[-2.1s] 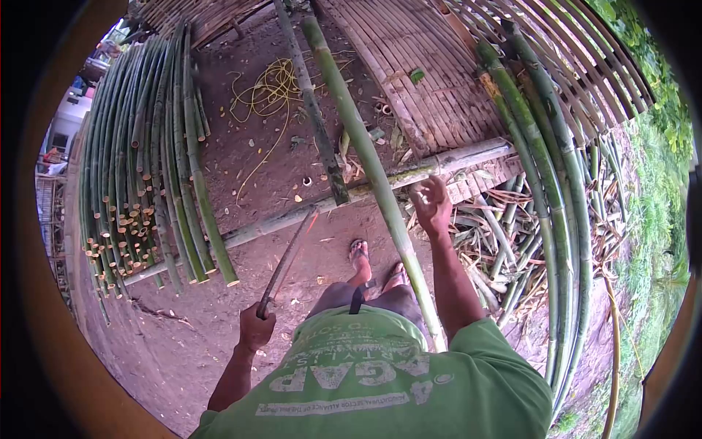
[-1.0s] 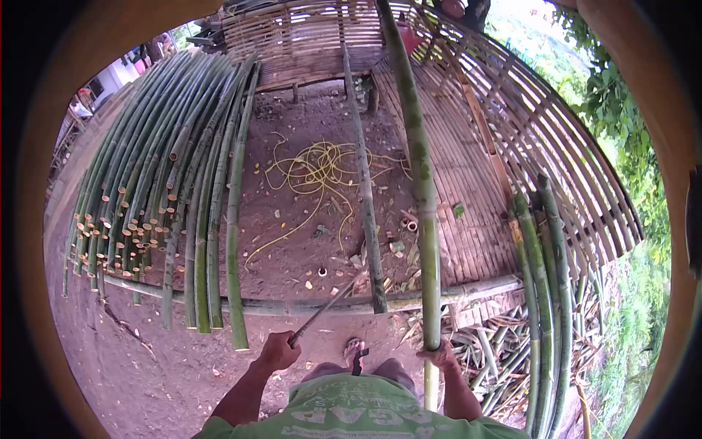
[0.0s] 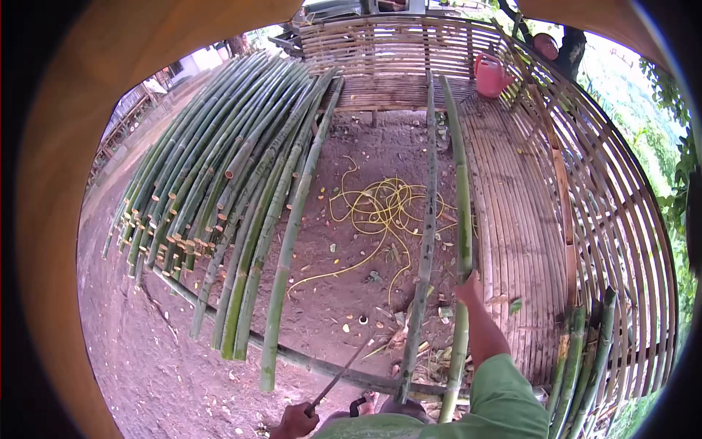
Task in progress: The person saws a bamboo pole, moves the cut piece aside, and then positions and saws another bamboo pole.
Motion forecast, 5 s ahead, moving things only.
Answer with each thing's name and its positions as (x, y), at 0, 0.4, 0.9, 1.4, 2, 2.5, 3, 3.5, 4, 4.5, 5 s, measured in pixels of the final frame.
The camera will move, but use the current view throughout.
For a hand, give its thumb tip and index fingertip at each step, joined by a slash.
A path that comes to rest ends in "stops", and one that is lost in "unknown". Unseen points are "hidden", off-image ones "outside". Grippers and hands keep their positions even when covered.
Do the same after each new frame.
hand saw: (339, 375) (341, 368) (367, 350) (372, 343) (339, 373) (341, 369) (378, 391) (391, 406) (394, 405) (395, 430) (417, 438)
long green bamboo pole: (463, 198) (462, 209) (464, 225) (464, 225) (453, 260) (449, 270) (444, 302) (445, 295) (445, 293) (443, 311) (443, 311)
left hand: (317, 417)/(309, 417) (315, 411)/(316, 403) (342, 388)/(336, 385) (347, 372)/(345, 366) (304, 398)/(299, 395) (304, 395)/(298, 392) (327, 410)/(312, 401) (344, 408)/(339, 402) (345, 403)/(342, 399) (343, 425)/(341, 422) (370, 434)/(369, 432)
right hand: (458, 286)/(473, 267) (455, 278)/(472, 264) (450, 317)/(473, 293) (428, 431)/(447, 419) outside/(427, 436) (399, 434)/(422, 427) (399, 425)/(416, 425) (422, 410)/(420, 413) (421, 411)/(422, 414) (401, 437)/(413, 437) (407, 438)/(413, 436)

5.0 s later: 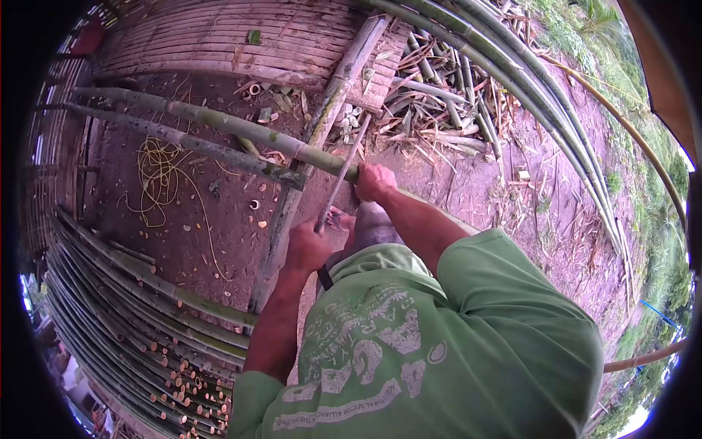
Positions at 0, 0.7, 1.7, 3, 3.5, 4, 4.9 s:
hand saw: (343, 173) (327, 204) (348, 158) (349, 155) (337, 162) (327, 193) (350, 149)
long green bamboo pole: (219, 121) (223, 121) (220, 120) (213, 137) (218, 134) (217, 120) (216, 126)
left hand: (318, 235)/(317, 235) (304, 272)/(301, 273) (325, 211)/(322, 214) (333, 203)/(330, 203) (318, 211)/(317, 213) (312, 255)/(306, 254) (335, 192)/(333, 189)

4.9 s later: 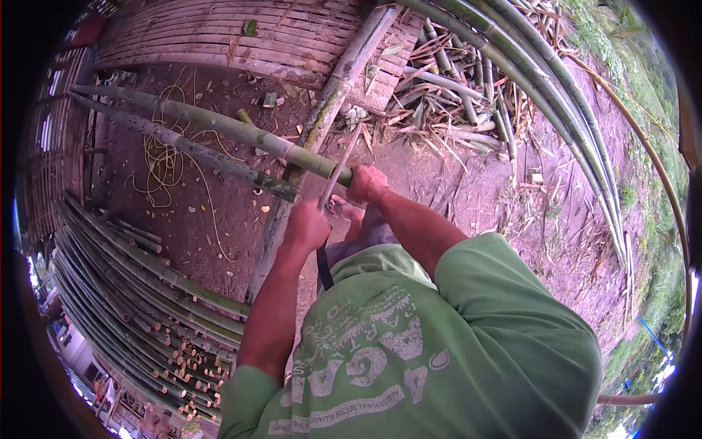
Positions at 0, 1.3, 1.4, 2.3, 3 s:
hand saw: (341, 166) (329, 201) (323, 212) (305, 301) (326, 327)
long green bamboo pole: (214, 121) (208, 116) (208, 116) (208, 116) (163, 166)
short bamboo piece: hidden (482, 217) (522, 204) hidden hidden
left hand: (322, 213)/(320, 208) (316, 233)/(316, 227) (305, 254)/(304, 249) (318, 329)/(313, 329) (339, 348)/(336, 349)
right hand: (355, 190)/(356, 183) (419, 204)/(413, 193) (459, 189)/(453, 179) (352, 187)/(353, 145) (287, 290)/(285, 266)

